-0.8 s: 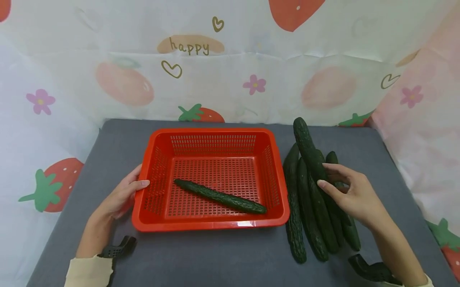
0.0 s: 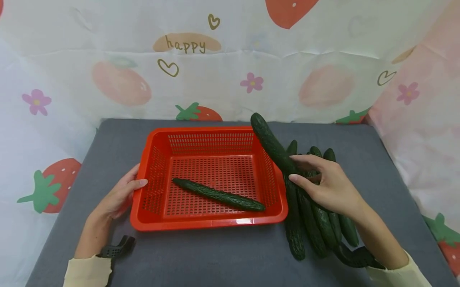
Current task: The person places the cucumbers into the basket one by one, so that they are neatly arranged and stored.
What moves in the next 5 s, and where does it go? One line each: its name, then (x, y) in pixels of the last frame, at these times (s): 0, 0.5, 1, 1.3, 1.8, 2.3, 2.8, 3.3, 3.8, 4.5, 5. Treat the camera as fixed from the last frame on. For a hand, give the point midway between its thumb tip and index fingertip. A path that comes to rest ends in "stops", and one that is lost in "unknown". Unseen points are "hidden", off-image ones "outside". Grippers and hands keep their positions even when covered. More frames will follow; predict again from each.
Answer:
long dark green cucumber: (286, 163) (260, 159) (234, 161) (223, 167) (210, 181) (213, 209) stops
right hand: (283, 167) (262, 165) (241, 165) (230, 170) (219, 180) (227, 176) (250, 169) (276, 165) (297, 163) (323, 168) (326, 179)

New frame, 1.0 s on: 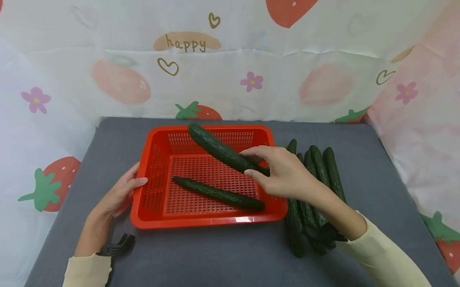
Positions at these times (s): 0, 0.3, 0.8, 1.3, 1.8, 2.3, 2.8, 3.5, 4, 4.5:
long dark green cucumber: (234, 159) (223, 166) (210, 180) (213, 208) stops
right hand: (241, 164) (230, 169) (219, 179) (227, 175) (250, 168) (275, 164) (296, 162) (322, 167) (325, 177) (325, 181)

